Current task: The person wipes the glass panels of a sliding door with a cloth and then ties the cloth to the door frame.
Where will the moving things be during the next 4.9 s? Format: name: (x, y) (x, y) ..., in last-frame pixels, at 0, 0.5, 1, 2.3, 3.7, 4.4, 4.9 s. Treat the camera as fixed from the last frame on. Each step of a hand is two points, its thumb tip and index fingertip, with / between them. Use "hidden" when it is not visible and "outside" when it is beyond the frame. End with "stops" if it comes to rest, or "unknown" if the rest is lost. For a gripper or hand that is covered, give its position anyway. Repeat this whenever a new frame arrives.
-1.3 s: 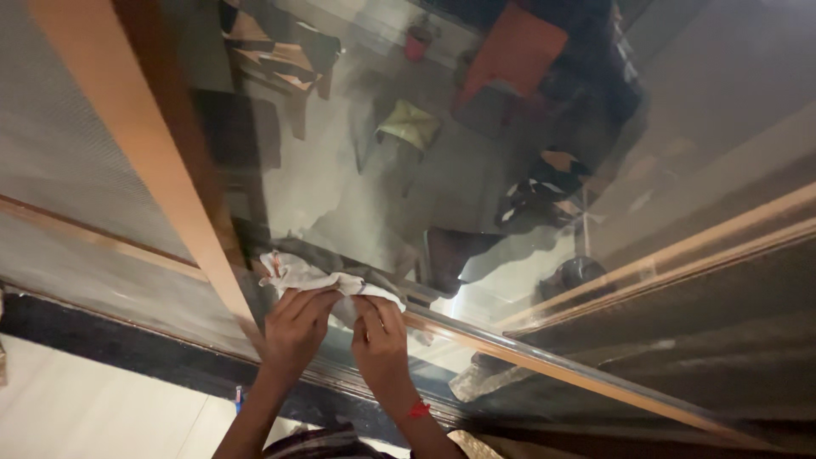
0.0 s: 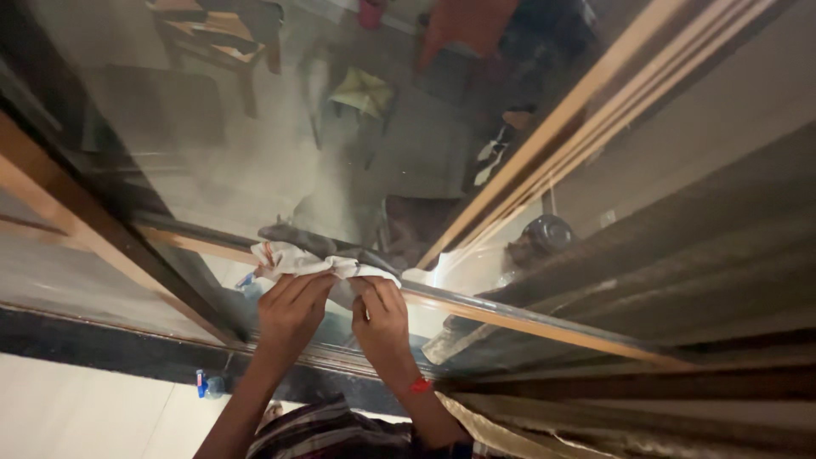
crumpled white cloth: (324, 265) (345, 274) (373, 282) (451, 301) (534, 324) (574, 329) (586, 331)
left hand: (326, 286)/(330, 277) (346, 293)/(353, 284) (376, 301)/(384, 293) (457, 321)/(462, 312) (548, 343)/(560, 338) (590, 349)/(602, 343) (605, 348)/(615, 345)
right hand: (359, 297)/(352, 278) (380, 304)/(373, 289) (407, 313)/(403, 297) (480, 330)/(483, 317) (561, 356)/(568, 341) (598, 357)/(605, 344) (610, 359)/(621, 345)

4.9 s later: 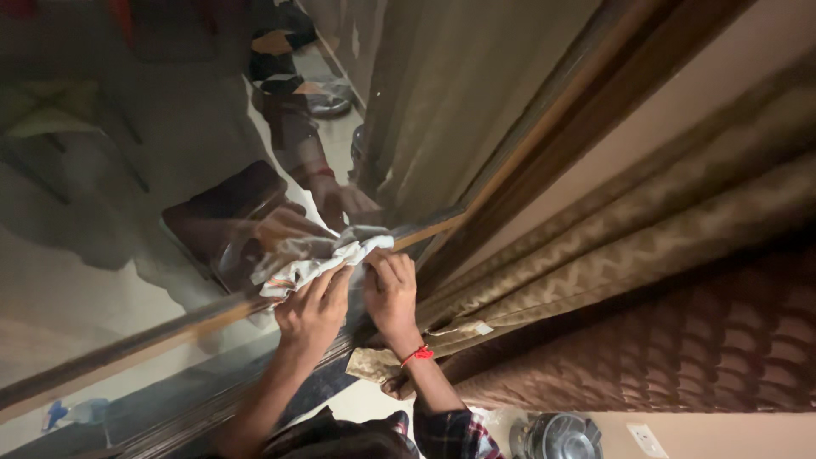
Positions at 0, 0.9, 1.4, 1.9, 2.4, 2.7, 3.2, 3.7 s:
crumpled white cloth: (326, 264) (358, 244) (375, 237) (379, 234) (401, 221) (423, 209) (468, 196) (502, 172)
left hand: (343, 271)/(347, 263) (370, 262)/(376, 251) (384, 249)/(392, 242) (392, 246)/(401, 237) (413, 244)/(422, 227) (434, 236)/(443, 217) (475, 229)/(493, 209) (423, 251)/(435, 234)
right hand: (372, 271)/(367, 256) (396, 248)/(396, 240) (410, 248)/(410, 229) (417, 242)/(418, 227) (433, 234)/(437, 218) (454, 225)/(461, 211) (483, 213)/(477, 203) (526, 168)/(537, 160)

